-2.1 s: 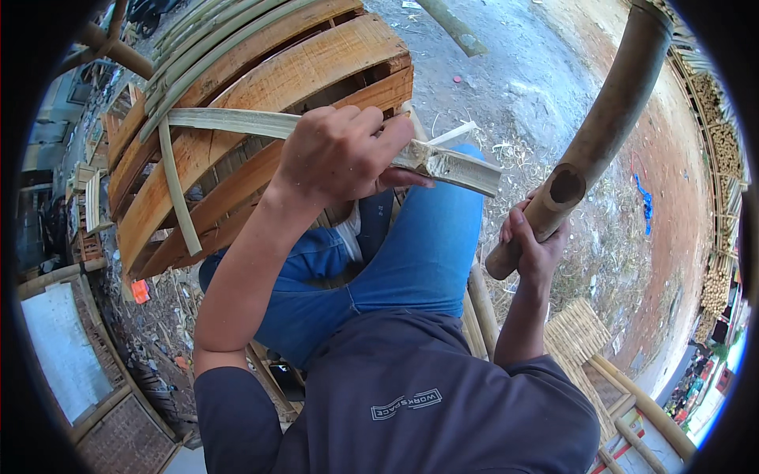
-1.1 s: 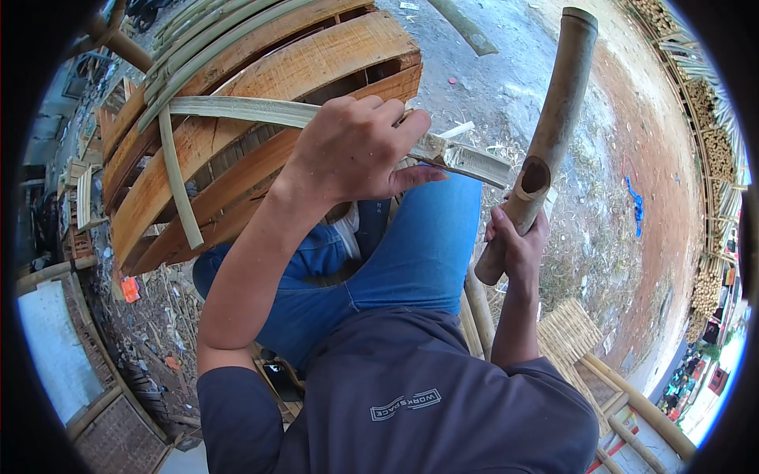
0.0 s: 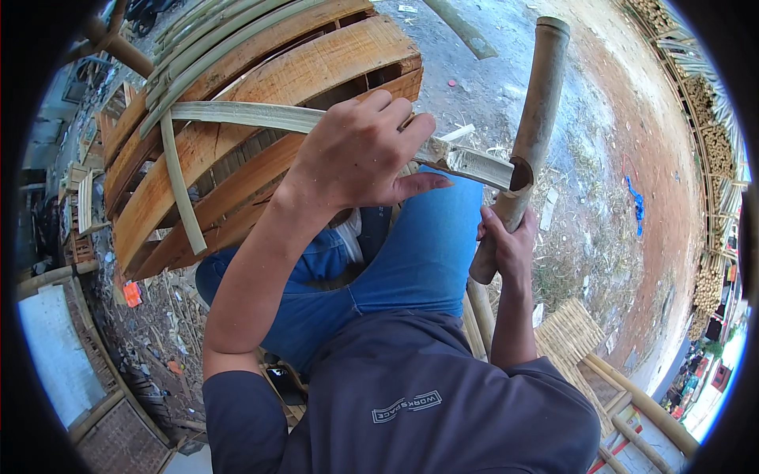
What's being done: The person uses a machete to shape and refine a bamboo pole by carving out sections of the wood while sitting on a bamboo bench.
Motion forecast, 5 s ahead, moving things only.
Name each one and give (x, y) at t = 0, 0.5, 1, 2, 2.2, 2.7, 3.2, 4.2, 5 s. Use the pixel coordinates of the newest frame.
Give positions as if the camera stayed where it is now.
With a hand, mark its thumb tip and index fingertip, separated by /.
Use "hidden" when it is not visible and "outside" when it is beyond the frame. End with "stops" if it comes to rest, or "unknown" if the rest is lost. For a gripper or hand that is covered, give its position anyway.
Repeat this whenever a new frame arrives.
brown bamboo tube with a carved hole: (530, 145) (530, 143) (531, 144) (467, 116) (472, 110) (493, 98) (503, 108) (581, 155) (584, 182)
bamboo slat frame with a long split strip: (261, 115) (260, 114) (258, 113) (274, 109) (275, 107) (236, 111) (252, 117) (273, 147) (261, 173)
left hand: (451, 183)/(406, 135) (451, 191)/(410, 136) (451, 181)/(404, 136) (451, 179)/(397, 138) (451, 184)/(409, 138) (441, 206)/(400, 181) (450, 208)/(412, 185) (485, 234)/(436, 219) (468, 228)/(451, 230)
right hand: (482, 208)/(496, 204) (480, 205)/(495, 200) (471, 209)/(486, 198) (439, 225)/(435, 183) (449, 224)/(437, 175) (481, 220)/(424, 175) (503, 195)/(435, 165) (565, 230)/(517, 238) (545, 227)/(527, 237)

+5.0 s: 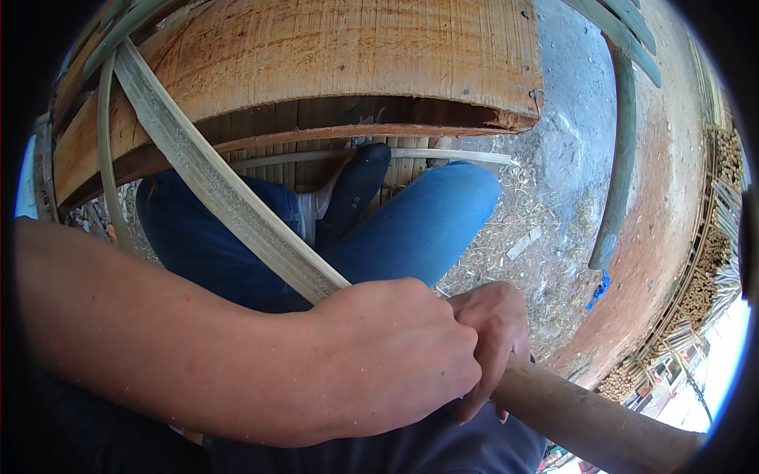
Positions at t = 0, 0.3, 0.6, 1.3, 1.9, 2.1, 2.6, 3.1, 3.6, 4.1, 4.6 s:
brown bamboo tube with a carved hole: (557, 409) (559, 408) (558, 399) (540, 405) (545, 394) (547, 396) (545, 406) (584, 351) (555, 395) (535, 394) (490, 380)
bamboo slat frame with a long split strip: (202, 168) (211, 167) (215, 167) (255, 184) (290, 202) (302, 227) (295, 228) (166, 146) (183, 143) (214, 129) (196, 106)
left hand: (423, 381)/(406, 369) (420, 377)/(406, 366) (420, 374)/(401, 362) (414, 380)/(401, 364) (413, 383)/(403, 364) (409, 383)/(404, 367) (401, 385)/(396, 371) (446, 387)/(457, 365) (434, 332)/(434, 299) (439, 315)/(464, 263) (443, 323)/(497, 263)
right hand: (495, 405)/(470, 420) (494, 402)/(466, 418) (500, 411)/(464, 428) (487, 414)/(447, 426) (492, 407)/(444, 411) (503, 415)/(448, 419) (502, 421)/(441, 424) (533, 353)/(484, 368) (527, 389)/(524, 364) (506, 392)/(497, 361) (490, 378)/(461, 355)

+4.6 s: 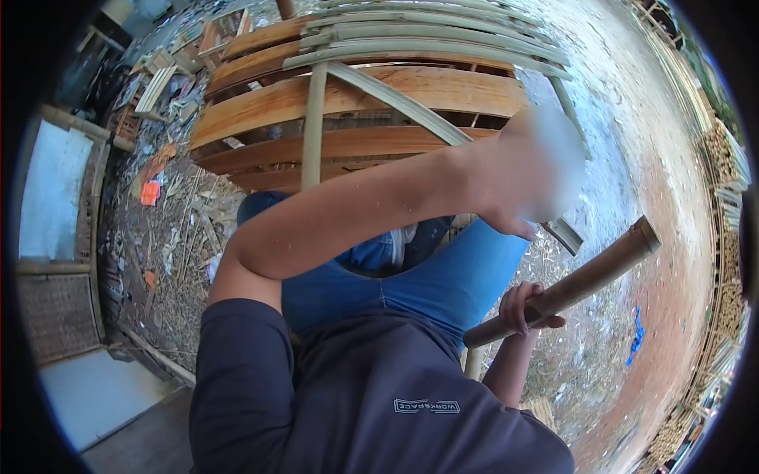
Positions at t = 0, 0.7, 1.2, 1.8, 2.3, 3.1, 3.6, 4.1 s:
brown bamboo tube with a carved hole: (567, 290) (402, 197) (379, 247) (463, 225) (450, 204) (448, 213) (446, 221) (446, 221)
bamboo slat frame with a long split strip: (403, 104) (390, 95) (437, 117) (470, 133) (462, 121) (433, 90) (456, 77) (474, 74)
left hand: (524, 226)/(539, 180) (441, 278)/(432, 194) (408, 260)/(395, 222) (458, 248)/(451, 218) (447, 223)/(437, 192) (513, 213)/(534, 185) (529, 184)/(550, 160) (537, 170)/(556, 146)
right hand: (565, 325)/(539, 288) (407, 298)/(394, 237) (515, 228)/(527, 210) (523, 225)/(530, 219) (522, 227)/(519, 221) (532, 225)/(530, 217) (553, 196)/(553, 192) (566, 187)/(565, 179)

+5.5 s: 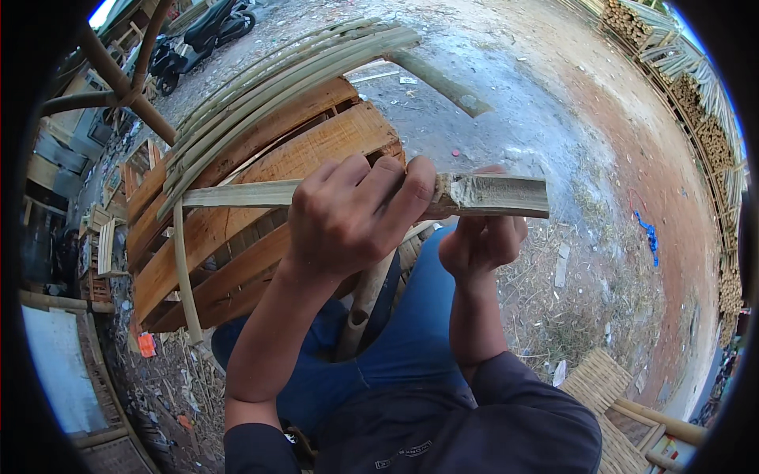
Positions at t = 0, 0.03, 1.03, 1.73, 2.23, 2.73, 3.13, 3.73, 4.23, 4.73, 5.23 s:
bamboo slat frame with a long split strip: (261, 193) (261, 193) (267, 201) (269, 201) (268, 203) (266, 200) (271, 205) (287, 213) (286, 214) (311, 210) (293, 217)
left hand: (415, 182)/(421, 164) (416, 182)/(422, 165) (417, 194)/(420, 185) (418, 207)/(425, 181) (417, 209)/(426, 186) (417, 204)/(422, 175) (426, 218)/(424, 190) (481, 251)/(430, 220) (491, 228)/(462, 243) (478, 205)/(449, 245) (469, 215)/(448, 235)
right hand: (472, 196)/(471, 169) (474, 196)/(474, 168) (470, 223)/(446, 226) (476, 219)/(466, 214) (479, 230)/(454, 233) (507, 222)/(473, 195) (491, 235)/(463, 250) (481, 236)/(449, 232) (494, 272)/(446, 256) (510, 288)/(465, 284) (487, 242)/(456, 250)

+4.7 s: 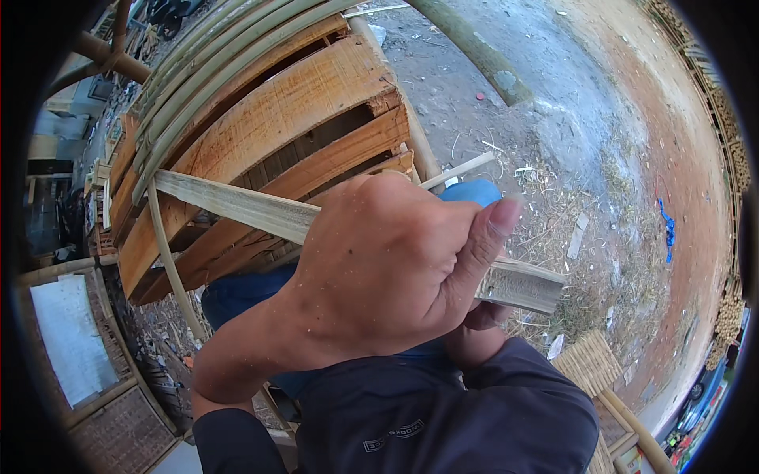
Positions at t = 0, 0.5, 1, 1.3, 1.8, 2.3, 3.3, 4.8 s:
brown bamboo tube with a carved hole: (340, 293) (340, 293) (340, 293) (345, 266) (372, 301) (601, 329) (634, 395) (645, 428)
bamboo slat frame with a long split strip: (249, 207) (240, 205) (212, 196) (227, 183) (227, 183) (245, 165) (249, 143) (251, 143)
left hand: (500, 217)/(448, 257) (484, 223)/(450, 236) (300, 246)/(296, 204) (287, 282)/(274, 256) (327, 250)/(286, 212) (433, 183)/(414, 161) (446, 125)/(437, 123) (447, 137)/(442, 136)
right hand: (519, 320)/(463, 301) (503, 251)/(460, 250) (360, 296)/(383, 289) (346, 270)/(375, 246) (389, 260)/(410, 240) (578, 316)/(605, 276) (559, 385)/(656, 370) (578, 419)/(621, 393)

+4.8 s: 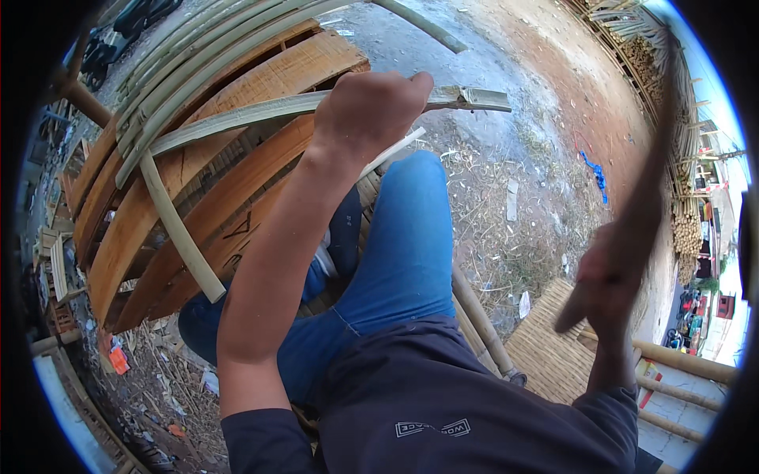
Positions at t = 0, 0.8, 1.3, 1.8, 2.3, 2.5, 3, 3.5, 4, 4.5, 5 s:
brown bamboo tube with a carved hole: (634, 219) (544, 200) (533, 186) (523, 170) (502, 164) (494, 160) (466, 162) (400, 104) (380, 79) (391, 56) (402, 40)
bamboo slat frame with a long split strip: (243, 116) (240, 122) (237, 118) (235, 117) (209, 105) (192, 102) (164, 109) (162, 107) (158, 102) (159, 100) (164, 97)
left hand: (405, 89)/(403, 89) (399, 108)/(398, 104) (388, 119)/(379, 103) (408, 128)/(364, 108) (355, 103)/(318, 85) (327, 93)/(295, 75) (270, 117)/(244, 99) (267, 113)/(243, 94) (262, 87)/(247, 89) (257, 74)/(251, 78) (271, 73)/(259, 73)
right hand: (583, 257)/(601, 221) (532, 262)/(565, 200) (506, 250)/(545, 194) (488, 230)/(516, 190) (472, 227)/(497, 187) (466, 224)/(492, 181) (447, 228)/(466, 187) (399, 132)/(359, 84) (378, 97)/(331, 70) (386, 64)/(343, 46) (385, 38)/(357, 29)

